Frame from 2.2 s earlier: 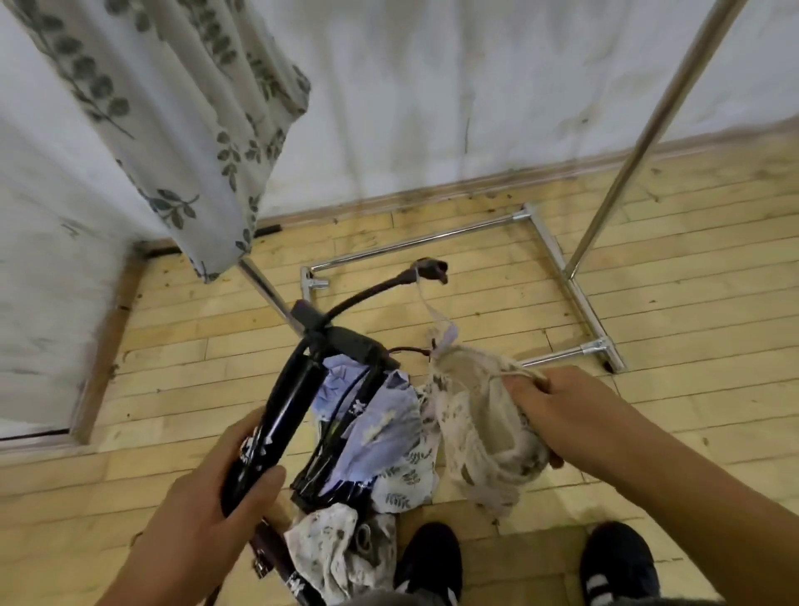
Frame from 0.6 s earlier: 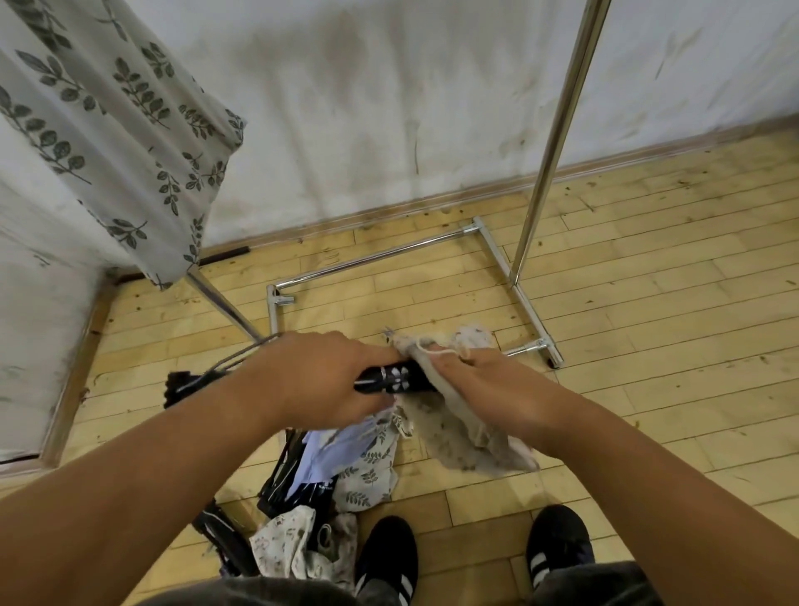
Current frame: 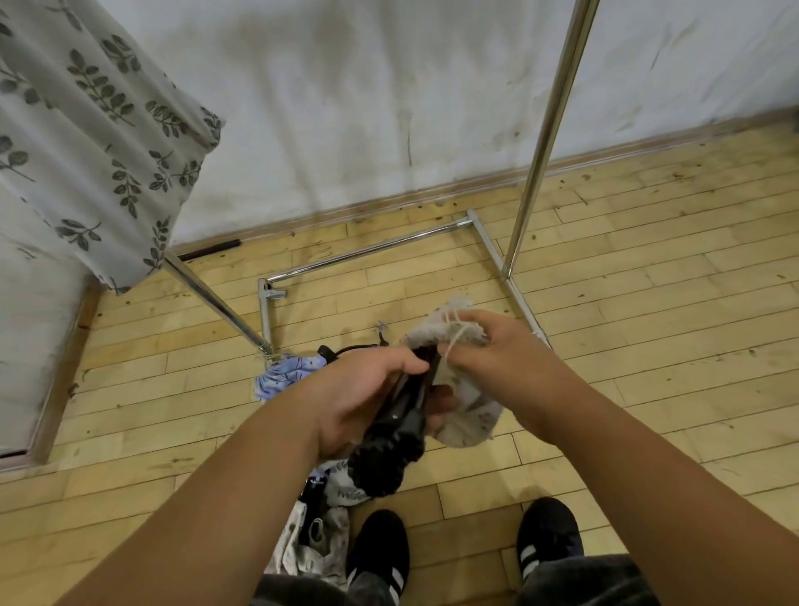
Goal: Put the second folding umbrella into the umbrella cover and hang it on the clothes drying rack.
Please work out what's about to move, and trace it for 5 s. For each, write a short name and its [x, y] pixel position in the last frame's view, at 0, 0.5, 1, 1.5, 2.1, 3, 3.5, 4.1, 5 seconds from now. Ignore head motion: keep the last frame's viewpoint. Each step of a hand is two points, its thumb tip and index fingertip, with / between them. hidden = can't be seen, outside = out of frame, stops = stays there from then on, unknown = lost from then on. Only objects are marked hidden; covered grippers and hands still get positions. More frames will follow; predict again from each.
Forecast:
black hand pump with hose: [399, 419] [406, 387] [414, 346] [492, 304] [466, 323] [457, 318] [461, 312] [447, 305] [368, 314]
cream animal-print drawstring bag: [459, 387] [446, 437] [436, 413] [431, 373] [437, 395] [495, 418] [488, 416] [412, 403] [402, 367]
right hand: [438, 350]/[434, 324] [413, 373]/[409, 398] [400, 387]/[387, 338] [454, 334]/[466, 310] [418, 362]/[442, 332] [426, 347]/[438, 311] [429, 349]/[441, 274] [439, 351]/[425, 294] [444, 346]/[429, 320]

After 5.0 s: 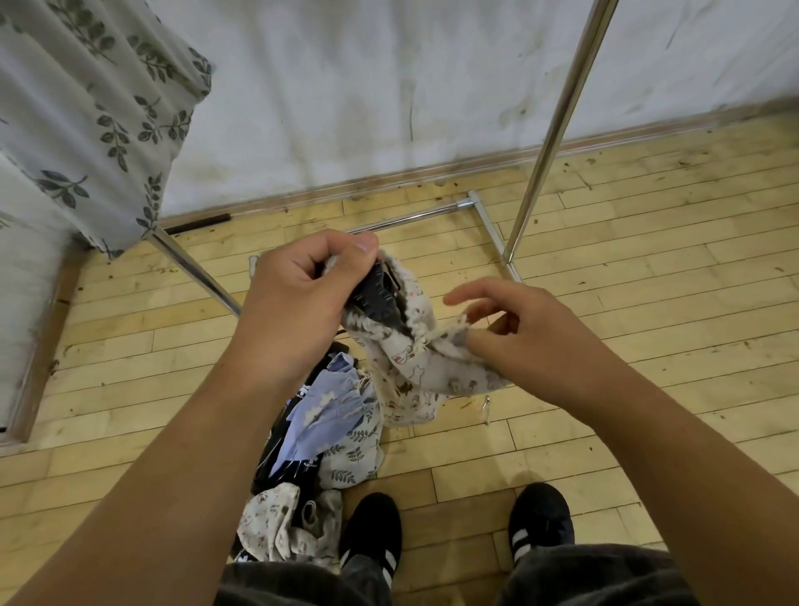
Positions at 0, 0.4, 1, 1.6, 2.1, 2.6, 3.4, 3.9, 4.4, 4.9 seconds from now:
black hand pump with hose: [377, 297] [391, 315] [419, 341] [408, 342] [449, 323] [496, 304] [490, 298] [518, 285] [524, 287] [480, 322]
cream animal-print drawstring bag: [412, 356] [430, 355] [425, 373] [425, 379] [450, 397] [476, 394] [455, 366] [464, 331] [471, 332] [434, 386]
left hand: [373, 235]/[385, 259] [391, 245]/[400, 267] [429, 293]/[426, 314] [417, 291]/[415, 314] [436, 293]/[451, 298] [490, 367]/[455, 367] [447, 328]/[441, 299] [495, 301]/[469, 296] [442, 294]/[422, 317] [477, 268]/[474, 326]
right hand: [455, 333]/[440, 305] [461, 302]/[453, 321] [467, 293]/[460, 301] [472, 321]/[469, 340] [420, 335]/[432, 315] [481, 273]/[498, 266] [497, 245]/[503, 247] [521, 239]/[538, 233] [509, 266]/[535, 248] [449, 322]/[467, 319]

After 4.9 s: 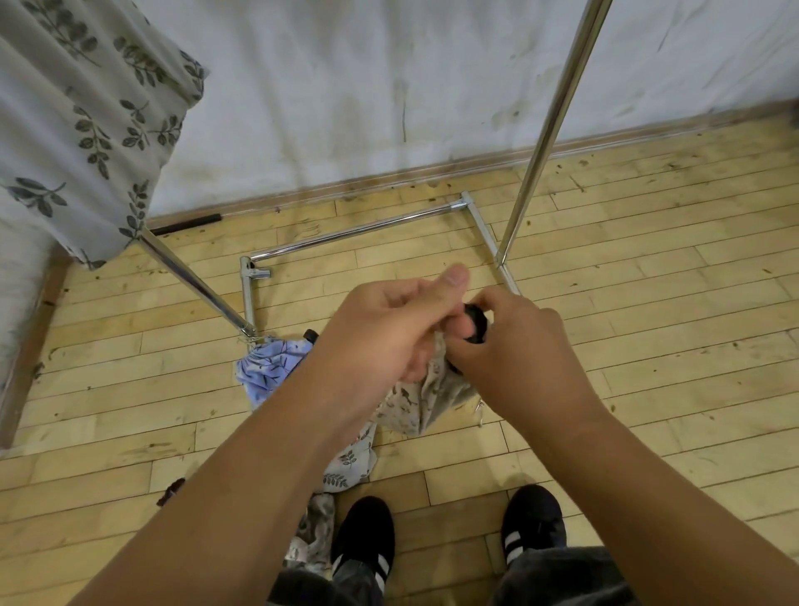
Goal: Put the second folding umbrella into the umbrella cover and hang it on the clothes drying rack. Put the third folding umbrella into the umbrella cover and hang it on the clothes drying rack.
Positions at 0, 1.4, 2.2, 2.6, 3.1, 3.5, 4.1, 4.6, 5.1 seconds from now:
black hand pump with hose: [472, 327] hidden [443, 368] [357, 258] hidden hidden hidden hidden hidden
cream animal-print drawstring bag: [424, 394] hidden [445, 386] [327, 433] [336, 157] [238, 46] [326, 118] hidden hidden
pale blue floral drawstring bag: [326, 431] [326, 431] [326, 431] [326, 431] [326, 431] [326, 431] [326, 431] [325, 346] [315, 359]
left hand: [467, 275]/[465, 333] [434, 278]/[467, 324] [417, 325]/[450, 355] unknown
right hand: [440, 328]/[458, 324] [467, 331]/[431, 339] [440, 335]/[432, 328] [244, 260]/[283, 385] unknown

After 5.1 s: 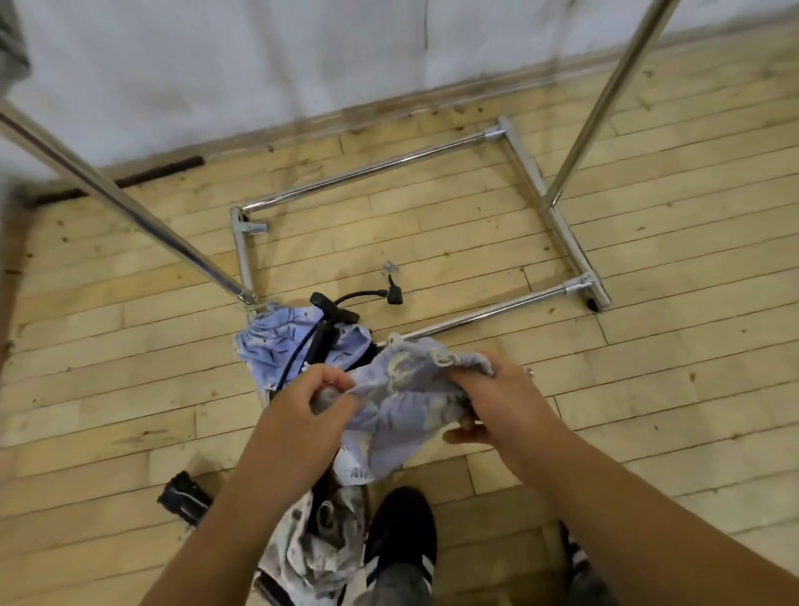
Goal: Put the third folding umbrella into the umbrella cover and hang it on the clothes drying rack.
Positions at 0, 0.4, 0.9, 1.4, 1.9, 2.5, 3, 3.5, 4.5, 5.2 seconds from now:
pale blue floral drawstring bag: [406, 406] [444, 423] [436, 414] [433, 413] [434, 424] [447, 387] [466, 375] [453, 364] [457, 361] [464, 343]
black hand pump with hose: [318, 350] [318, 350] [318, 350] [318, 350] [318, 350] [301, 337] [355, 386] [359, 403] [380, 394] [412, 350]
left hand: [359, 390]/[357, 398] [399, 400]/[424, 414] [423, 400]/[423, 394] [422, 407]/[427, 359] [288, 354]/[276, 353] [320, 346]/[302, 352] [373, 408]/[374, 376] [380, 427]/[385, 411] [424, 336]/[411, 393] [427, 357]/[400, 362]
right hand: [439, 361]/[437, 375] [493, 392]/[482, 365] [531, 387]/[530, 393] [438, 403]/[437, 409] [447, 407]/[472, 348] [486, 335]/[469, 341] [495, 337]/[494, 336] [468, 301]/[444, 318] [486, 284]/[459, 285] [496, 273]/[487, 273]

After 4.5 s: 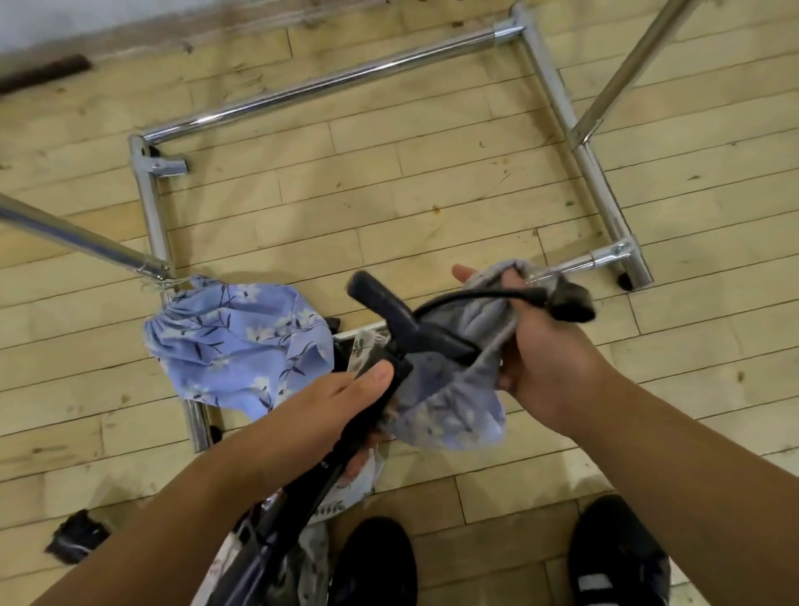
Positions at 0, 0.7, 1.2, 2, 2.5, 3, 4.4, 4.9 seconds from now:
pale blue floral drawstring bag: [452, 381] [463, 352] [381, 333] [654, 589] outside outside hidden hidden
black hand pump with hose: [331, 456] [387, 362] [277, 514] outside outside hidden hidden hidden
left hand: [403, 368]/[382, 439] [408, 378]/[369, 377] [399, 362]/[410, 407] [321, 526]/outside [427, 601]/outside outside unknown
right hand: [499, 268]/[457, 266] [515, 250]/[502, 251] [380, 374]/[347, 330] unknown

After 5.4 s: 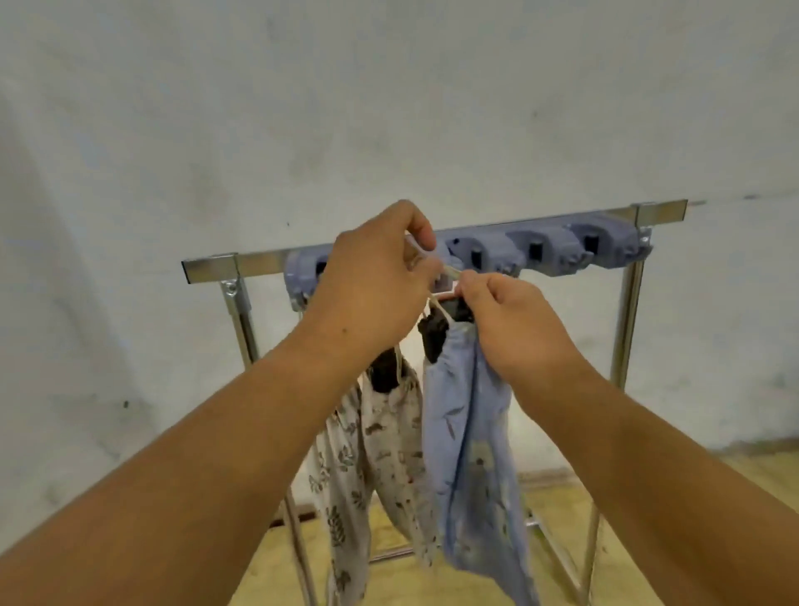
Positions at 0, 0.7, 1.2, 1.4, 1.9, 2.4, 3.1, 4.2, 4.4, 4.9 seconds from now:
pale blue floral drawstring bag: [474, 462] [467, 511] hidden hidden hidden hidden hidden hidden hidden hidden
left hand: [438, 252]/[433, 244] outside outside outside outside outside outside outside outside outside
right hand: [469, 270]/[467, 318] outside outside outside outside outside outside outside outside outside

